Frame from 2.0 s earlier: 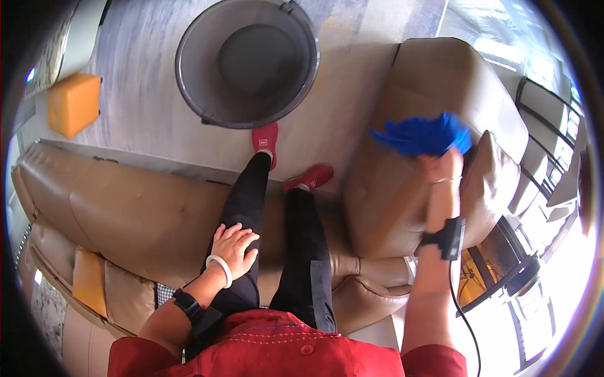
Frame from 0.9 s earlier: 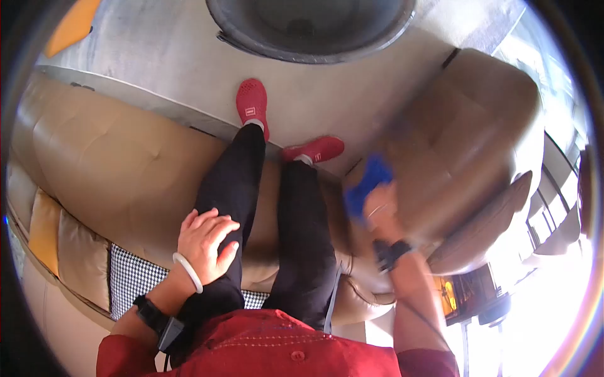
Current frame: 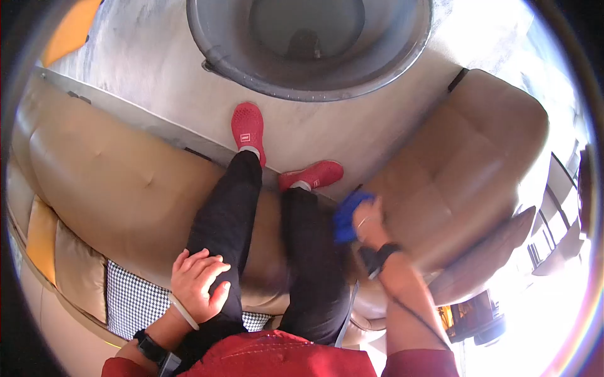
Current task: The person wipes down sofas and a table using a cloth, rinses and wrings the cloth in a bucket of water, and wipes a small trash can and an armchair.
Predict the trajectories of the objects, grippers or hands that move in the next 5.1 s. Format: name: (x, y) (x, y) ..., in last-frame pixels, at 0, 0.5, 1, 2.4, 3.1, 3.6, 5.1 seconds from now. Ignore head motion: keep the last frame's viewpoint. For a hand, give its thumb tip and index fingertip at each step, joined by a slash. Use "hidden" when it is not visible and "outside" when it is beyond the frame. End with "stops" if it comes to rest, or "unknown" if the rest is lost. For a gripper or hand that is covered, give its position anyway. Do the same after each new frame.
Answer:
blue cloth: (349, 215) (353, 184) (382, 141) (531, 126) (532, 117) (487, 95) (547, 129)
left hand: (224, 285)/(223, 269) (218, 284)/(219, 266) (217, 281)/(218, 264) (231, 281)/(230, 268) (244, 275)/(242, 245) (315, 269)/(311, 245) (301, 301)/(297, 271)
right hand: (362, 218)/(363, 213) (353, 197)/(355, 193) (387, 148)/(391, 145) (514, 153)/(517, 149) (533, 126)/(534, 114) (498, 103)/(496, 95) (555, 153)/(551, 145)

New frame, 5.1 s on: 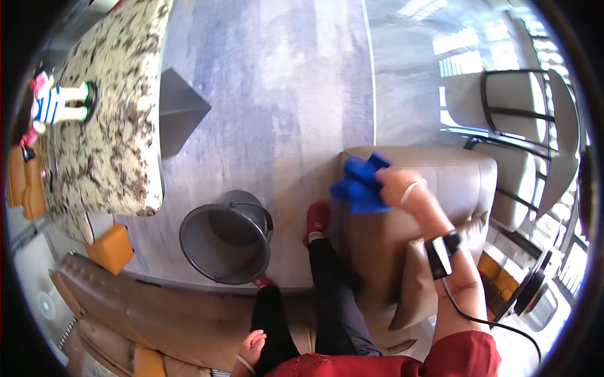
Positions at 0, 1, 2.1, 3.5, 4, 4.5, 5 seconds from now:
blue cloth: (362, 185) (460, 191) (443, 145) (359, 144) (357, 140) (484, 149) (460, 150)
left hand: (262, 340)/(261, 332) (315, 280)/(313, 262) (322, 123)/(322, 116) (332, 113)/(332, 108) (336, 115)/(335, 110) (337, 125)/(339, 117) (389, 112)/(387, 98)
right hand: (387, 189)/(383, 182) (454, 199)/(459, 198) (438, 151)/(437, 155) (362, 145)/(360, 149) (357, 149)/(354, 153) (469, 153)/(470, 155) (457, 159)/(456, 161)

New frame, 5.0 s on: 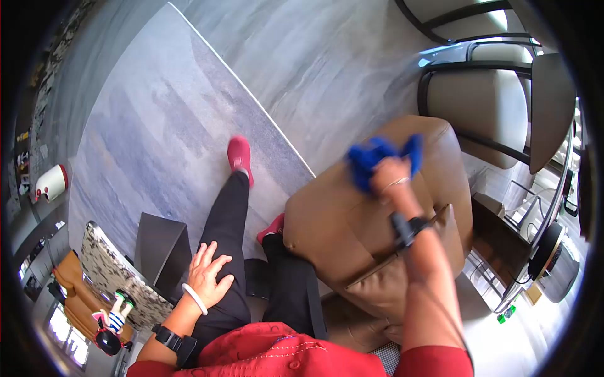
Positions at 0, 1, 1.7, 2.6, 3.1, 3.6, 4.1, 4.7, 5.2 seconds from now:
blue cloth: (379, 159) (439, 108) (411, 104) (426, 108) (465, 180) (441, 162) (436, 169) (462, 144) (472, 199)
left hand: (231, 278)/(229, 261) (192, 163)/(200, 151) (222, 143)/(226, 133) (235, 134)/(241, 124) (232, 135)/(238, 127) (335, 124)/(329, 116) (401, 119)/(396, 112) (496, 26)/(486, 30) unknown
right hand: (376, 179)/(379, 175) (420, 118)/(424, 118) (397, 116)/(400, 116) (416, 120)/(417, 119) (472, 193)/(471, 196) (431, 163)/(435, 160) (425, 158)/(430, 160) (453, 145)/(450, 147) (468, 188)/(465, 189)

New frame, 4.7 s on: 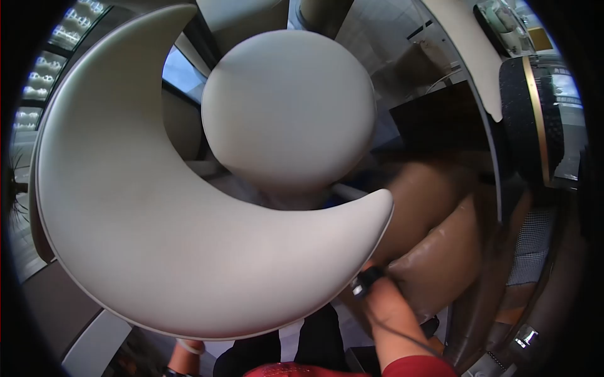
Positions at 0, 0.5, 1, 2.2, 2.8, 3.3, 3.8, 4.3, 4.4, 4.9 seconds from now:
blue cloth: (335, 200) (404, 175) (340, 202) hidden hidden (385, 194) (357, 202) (409, 197) (386, 209) (485, 184)
left hand: (199, 318)/(203, 300) (89, 315)/(111, 276) (70, 289)/(71, 260) (145, 304)/(134, 290) (147, 316)/(139, 304) (146, 309)/(143, 297) (136, 307)/(137, 292) (77, 281)/(92, 254) (78, 261)/(100, 238) (477, 241)/(507, 190)
right hand: (333, 235)/(336, 231) (389, 188)/(389, 185) (356, 197)/(355, 198) (347, 185)/(347, 184) (348, 183)/(348, 181) (384, 183)/(379, 182) (368, 195)/(363, 195) (398, 217)/(398, 208) (377, 233)/(375, 224) (478, 183)/(477, 173)

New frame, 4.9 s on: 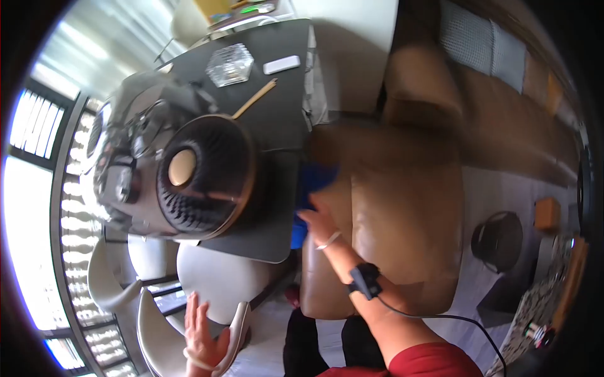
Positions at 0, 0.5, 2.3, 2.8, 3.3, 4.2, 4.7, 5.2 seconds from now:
blue cloth: (311, 193) (289, 182) hidden hidden (294, 201) (313, 277) (420, 313) (460, 284)
brown leather ottoman: (377, 212) (377, 212) (377, 212) (377, 212) (377, 212) (377, 212) (377, 212) (362, 221)
left hand: (223, 330)/(203, 303) (284, 272)/(287, 251) unknown
right hand: (295, 216)/(295, 200) (273, 200)/(274, 197) unknown

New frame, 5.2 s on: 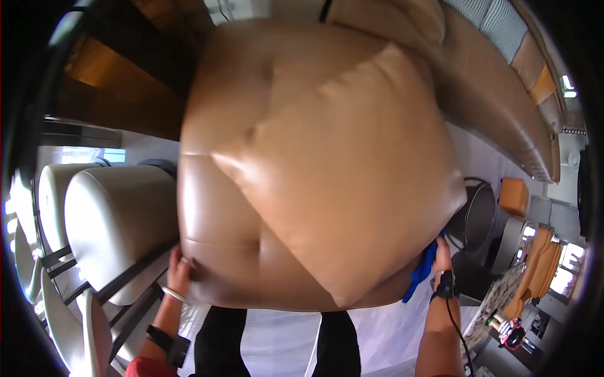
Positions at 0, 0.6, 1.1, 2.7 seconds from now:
blue cloth: (423, 267) hidden hidden (269, 216)
brown leather ottoman: (288, 165) (294, 199) (311, 189) (276, 252)
left hand: (187, 260)/(183, 246) (212, 272)/(217, 264) (242, 268)/(237, 257) unknown
right hand: (438, 236)/(433, 233) (446, 238)/(439, 236) (440, 258)/(434, 256) (269, 235)/(282, 217)

